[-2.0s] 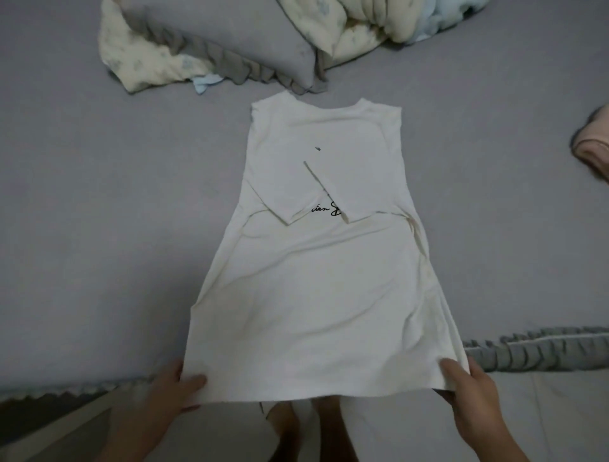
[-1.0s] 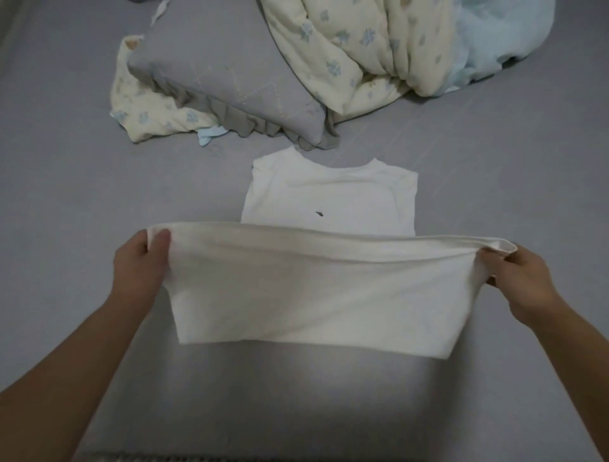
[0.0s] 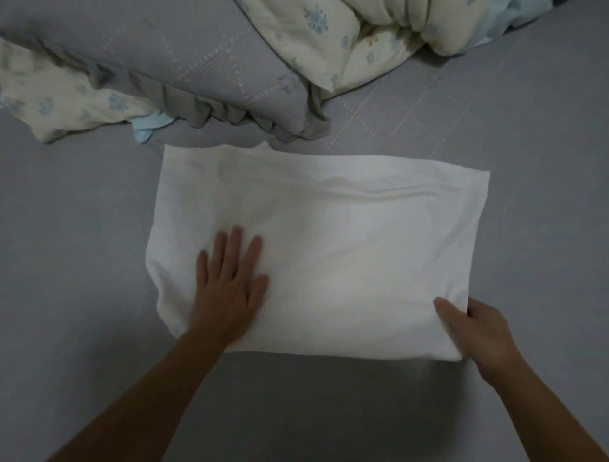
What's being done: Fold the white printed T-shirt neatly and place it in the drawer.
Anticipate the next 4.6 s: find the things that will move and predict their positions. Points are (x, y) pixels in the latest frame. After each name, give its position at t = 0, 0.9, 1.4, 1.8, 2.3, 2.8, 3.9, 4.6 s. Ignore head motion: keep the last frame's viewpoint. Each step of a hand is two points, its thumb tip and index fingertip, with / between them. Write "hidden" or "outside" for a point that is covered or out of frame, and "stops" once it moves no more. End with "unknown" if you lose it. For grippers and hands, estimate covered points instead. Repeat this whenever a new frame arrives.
white printed T-shirt: (319, 253) (312, 254) (315, 251) (313, 251) (309, 252) (310, 255) (364, 345) (386, 442)
left hand: (261, 279)/(254, 241) (245, 172)/(239, 155) (246, 171)/(236, 139) (211, 233)/(198, 201) (239, 297)/(227, 257) (205, 310)/(198, 309) (264, 395)/(233, 377) outside
right hand: (436, 299)/(440, 303) (420, 181)/(427, 167) (400, 175)/(418, 142) (407, 246)/(428, 216) (388, 325)/(406, 287) (382, 335)/(373, 335) outside outside

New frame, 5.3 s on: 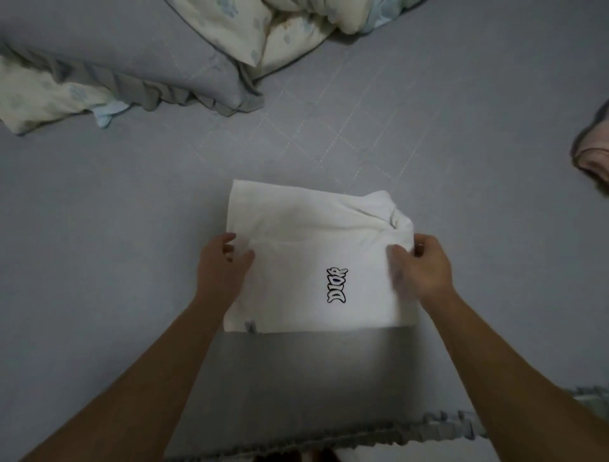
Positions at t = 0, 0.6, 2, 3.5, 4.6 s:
white printed T-shirt: (321, 262) (319, 259) (317, 236) (331, 291) (343, 296)
left hand: (251, 252)/(233, 237) (261, 257)/(256, 251) (308, 223)/(313, 195) (303, 287)/(294, 284) (282, 312)/(300, 292)
right hand: (393, 248)/(404, 243) (386, 248)/(386, 236) (318, 242)/(329, 208) (364, 334)/(359, 336) (414, 313)/(397, 315)

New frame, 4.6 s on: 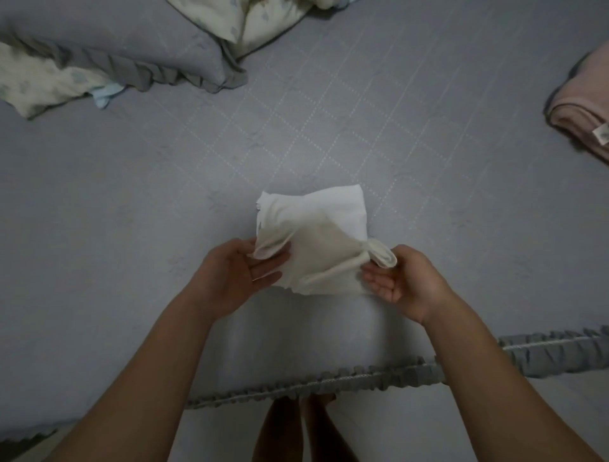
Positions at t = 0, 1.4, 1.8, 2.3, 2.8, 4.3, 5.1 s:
white printed T-shirt: (316, 243) (297, 195) (300, 207) (300, 224) outside hidden hidden
left hand: (259, 255)/(279, 242) (260, 183)/(235, 160) (303, 219)/(300, 192) (273, 239)/(271, 237) outside/(353, 402) unknown
right hand: (383, 257)/(367, 259) (342, 199)/(375, 188) (336, 196)/(368, 187) (350, 234)/(344, 242) outside unknown

